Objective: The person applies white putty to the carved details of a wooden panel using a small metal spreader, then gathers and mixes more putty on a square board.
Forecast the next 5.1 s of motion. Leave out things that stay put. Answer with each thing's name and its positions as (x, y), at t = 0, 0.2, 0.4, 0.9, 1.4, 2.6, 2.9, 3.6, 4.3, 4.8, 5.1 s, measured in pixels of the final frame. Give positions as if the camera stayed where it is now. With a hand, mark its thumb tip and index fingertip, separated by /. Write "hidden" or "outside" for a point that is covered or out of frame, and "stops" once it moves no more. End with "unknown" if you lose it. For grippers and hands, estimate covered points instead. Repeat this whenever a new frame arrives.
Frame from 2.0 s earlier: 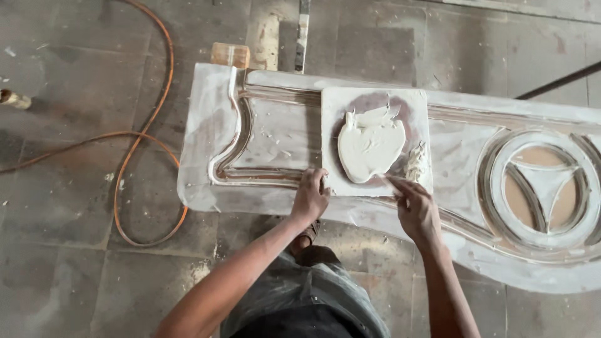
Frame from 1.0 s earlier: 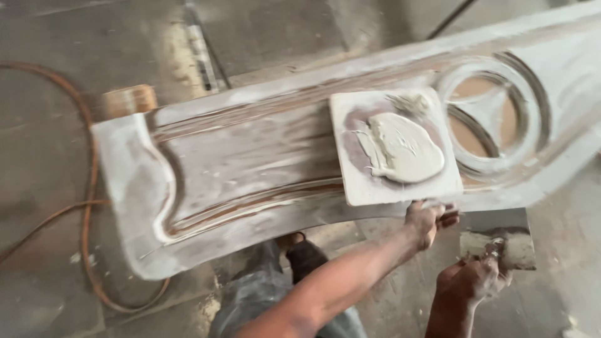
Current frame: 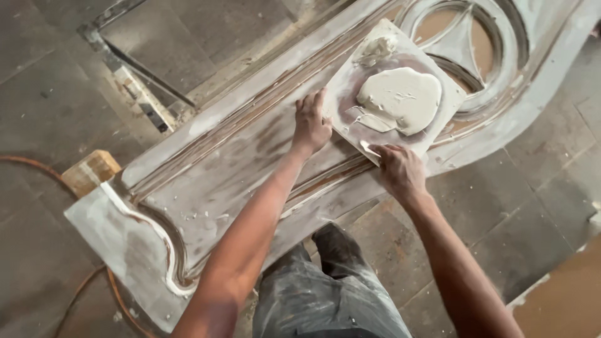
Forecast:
small metal spreader: (371, 150) (389, 120) (368, 148) (384, 126) (396, 142) (462, 196) (459, 187) (415, 179) (434, 187) (465, 177) (407, 182)
left hand: (329, 118)/(325, 88) (332, 125)/(329, 92) (329, 134)/(328, 106) (320, 148)/(324, 123) (330, 160)/(337, 140) (407, 186)/(424, 179) (408, 173)/(421, 165) (411, 172)/(423, 164) (410, 174)/(423, 166) (412, 175)/(425, 166) (414, 176)/(425, 166)
right hand: (392, 152)/(383, 139) (391, 139)/(383, 126) (381, 145)/(370, 136) (385, 144)/(375, 134) (403, 157)/(395, 146) (457, 202)/(459, 197) (452, 186)/(455, 181) (403, 188)/(401, 184) (428, 191)/(430, 182) (452, 176)/(457, 173) (413, 192)/(412, 188)

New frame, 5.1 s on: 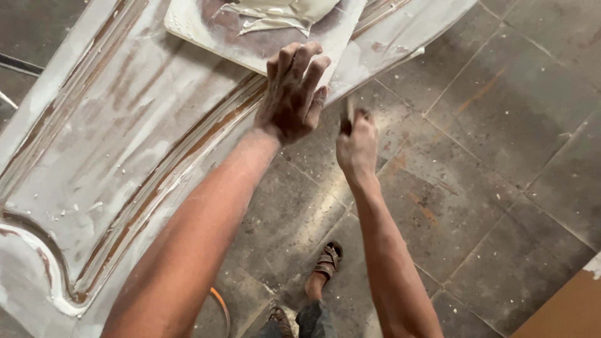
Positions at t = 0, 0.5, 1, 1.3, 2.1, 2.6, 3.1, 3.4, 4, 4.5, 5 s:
square putty board: (268, 19) (269, 29) (300, 77) (296, 86) hidden hidden hidden hidden hidden hidden hidden
small metal spreader: (350, 110) (438, 65) (270, 181) (325, 159) (326, 150) (220, 243) (232, 250) (175, 276) (142, 333) (230, 228) outside
left hand: (325, 86)/(328, 61) (327, 81)/(330, 59) (262, 81)/(248, 54) (167, 199)/(172, 191) (149, 228)/(145, 221) (151, 224)/(142, 218) (108, 271)/(102, 267) (98, 277)/(96, 266) stops
right hand: (361, 121)/(362, 117) (422, 82)/(430, 74) (271, 189)/(274, 172) (312, 170)/(325, 157) (320, 168)/(333, 158) (217, 255)/(223, 239) (218, 266)/(240, 248) (162, 284)/(171, 275) outside (232, 244)/(231, 236) outside

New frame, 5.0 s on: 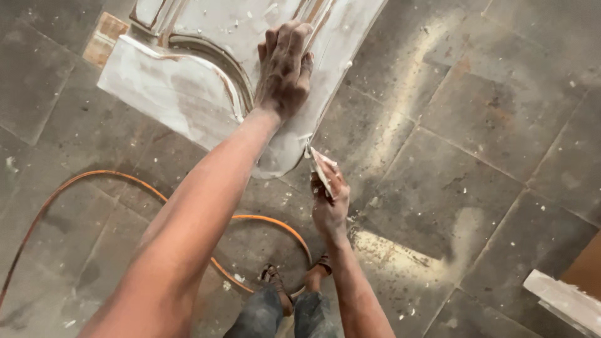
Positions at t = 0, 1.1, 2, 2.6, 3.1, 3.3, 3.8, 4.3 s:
small metal spreader: (322, 172) (368, 50) (346, 126) (353, 117) (349, 159) (370, 102) (319, 169) (317, 188)
left hand: (307, 54)/(310, 27) (306, 52)/(309, 28) (309, 53)/(307, 30) (308, 52)/(304, 14) (305, 53)/(303, 23) (309, 57)/(307, 31) (317, 58)/(314, 30) (303, 121)/(313, 92)
right hand: (329, 166)/(317, 157) (384, 58)/(367, 46) (358, 133)/(344, 123) (339, 132)/(346, 124) (351, 163)/(347, 170) (373, 122)/(377, 107) (323, 174)/(317, 158) (311, 201)/(309, 195)

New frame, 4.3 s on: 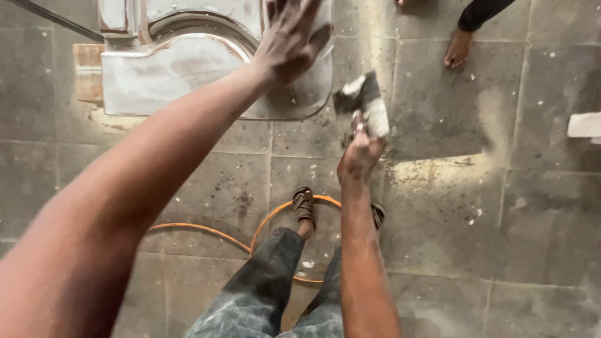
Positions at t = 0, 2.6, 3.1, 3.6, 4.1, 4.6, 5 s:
small metal spreader: (362, 105) (355, 104) (298, 136) (291, 158) (218, 135) (284, 141) (300, 147)
right hand: (362, 120)/(356, 117) (357, 125)/(355, 106) (290, 143)/(303, 130) (278, 164)/(292, 162) (229, 145)/(234, 135) (270, 146)/(284, 140) (285, 150)/(289, 145)

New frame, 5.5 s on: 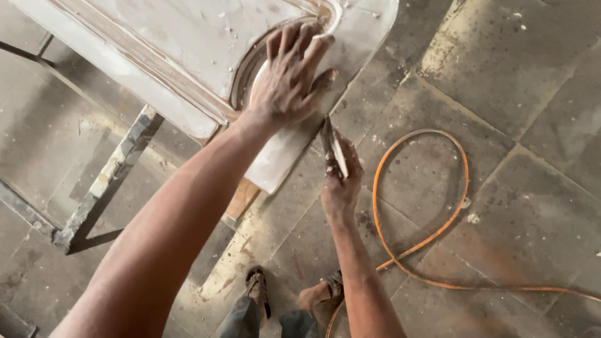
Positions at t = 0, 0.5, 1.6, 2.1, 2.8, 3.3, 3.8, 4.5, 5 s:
small metal spreader: (334, 148) (315, 156) (326, 182) (333, 188) (323, 246) (455, 82) outside (347, 72) (381, 43)
right hand: (335, 154)/(337, 138) (311, 166)/(318, 155) (316, 192)/(322, 178) (323, 196)/(330, 186) (326, 256)/(330, 241) (463, 97)/(464, 73) outside (360, 68)/(361, 69) (384, 36)/(373, 43)

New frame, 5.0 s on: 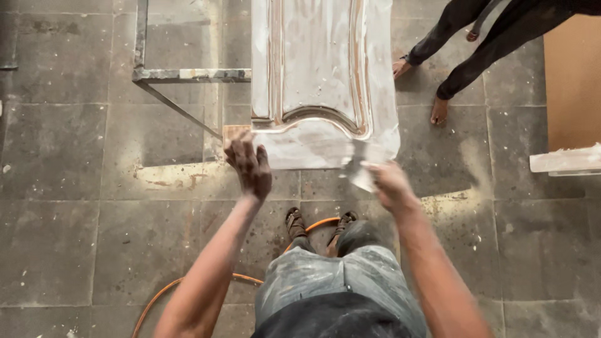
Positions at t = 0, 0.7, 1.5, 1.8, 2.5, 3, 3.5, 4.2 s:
small metal spreader: (364, 165) (450, 118) (451, 11) outside outside outside outside outside
left hand: (260, 145)/(257, 132) (350, 119)/(339, 108) (367, 26)/(351, 22) outside outside outside outside outside
right hand: (368, 165)/(362, 162) (456, 117)/(448, 109) (458, 6)/(442, 3) outside outside outside outside outside

